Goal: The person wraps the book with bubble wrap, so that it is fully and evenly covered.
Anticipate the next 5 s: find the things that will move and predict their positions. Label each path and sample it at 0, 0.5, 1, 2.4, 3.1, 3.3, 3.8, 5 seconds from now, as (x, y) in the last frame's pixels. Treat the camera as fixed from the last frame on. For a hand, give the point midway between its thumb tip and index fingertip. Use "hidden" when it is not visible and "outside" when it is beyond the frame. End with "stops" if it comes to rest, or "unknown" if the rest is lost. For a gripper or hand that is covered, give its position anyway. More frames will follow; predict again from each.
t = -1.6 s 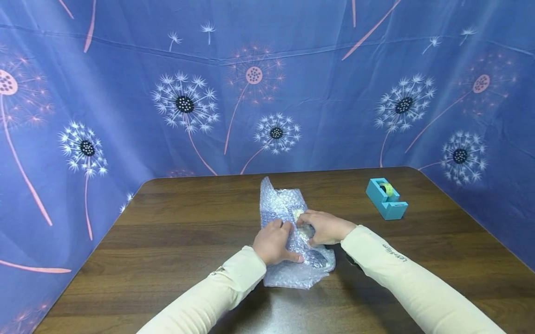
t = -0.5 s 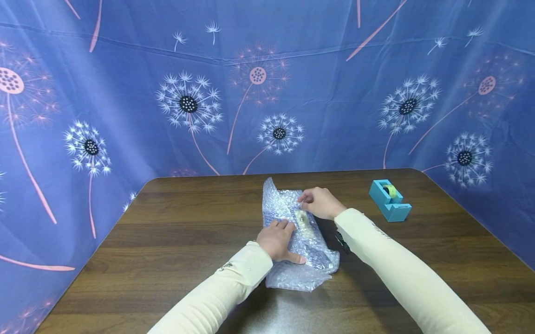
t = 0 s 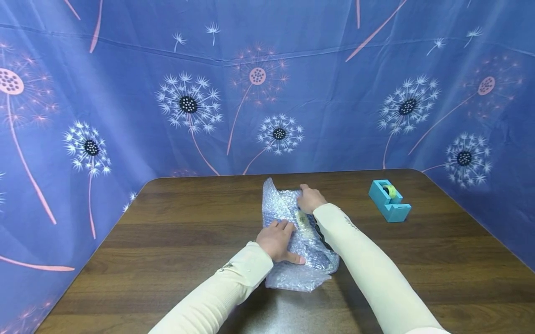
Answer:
right hand: (305, 191) (306, 188) (303, 197) (307, 223) (309, 225) (309, 225) (309, 226) (332, 217)

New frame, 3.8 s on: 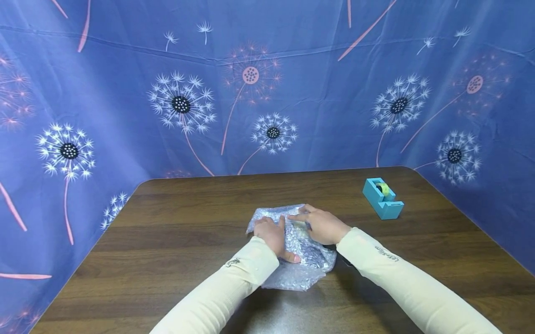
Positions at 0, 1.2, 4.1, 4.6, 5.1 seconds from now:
right hand: (304, 225) (326, 215) unknown

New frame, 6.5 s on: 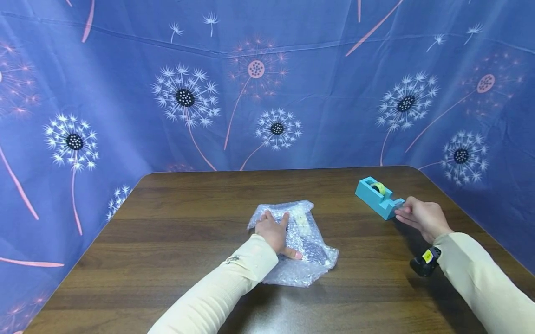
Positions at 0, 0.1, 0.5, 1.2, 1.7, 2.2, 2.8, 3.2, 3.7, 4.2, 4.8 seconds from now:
strip of clear tape: (399, 200) (399, 201) (398, 203) (404, 211) (398, 220) (363, 217) (310, 211) (299, 212) (293, 223) (295, 227) hidden
right hand: (415, 211) (414, 211) (411, 212) (421, 221) (411, 227) unknown

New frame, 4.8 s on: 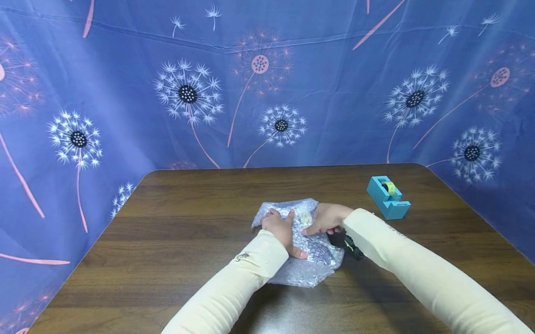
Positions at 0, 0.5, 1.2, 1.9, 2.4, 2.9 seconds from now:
bubble-wrapped book: (298, 242) (297, 242) (297, 241) (298, 241) (300, 233) (301, 224)
left hand: (303, 235) (304, 235) (303, 235) (304, 235) (306, 228) (308, 220)
right hand: (317, 232) (314, 227) (313, 229) (314, 232) (316, 224) (319, 218)

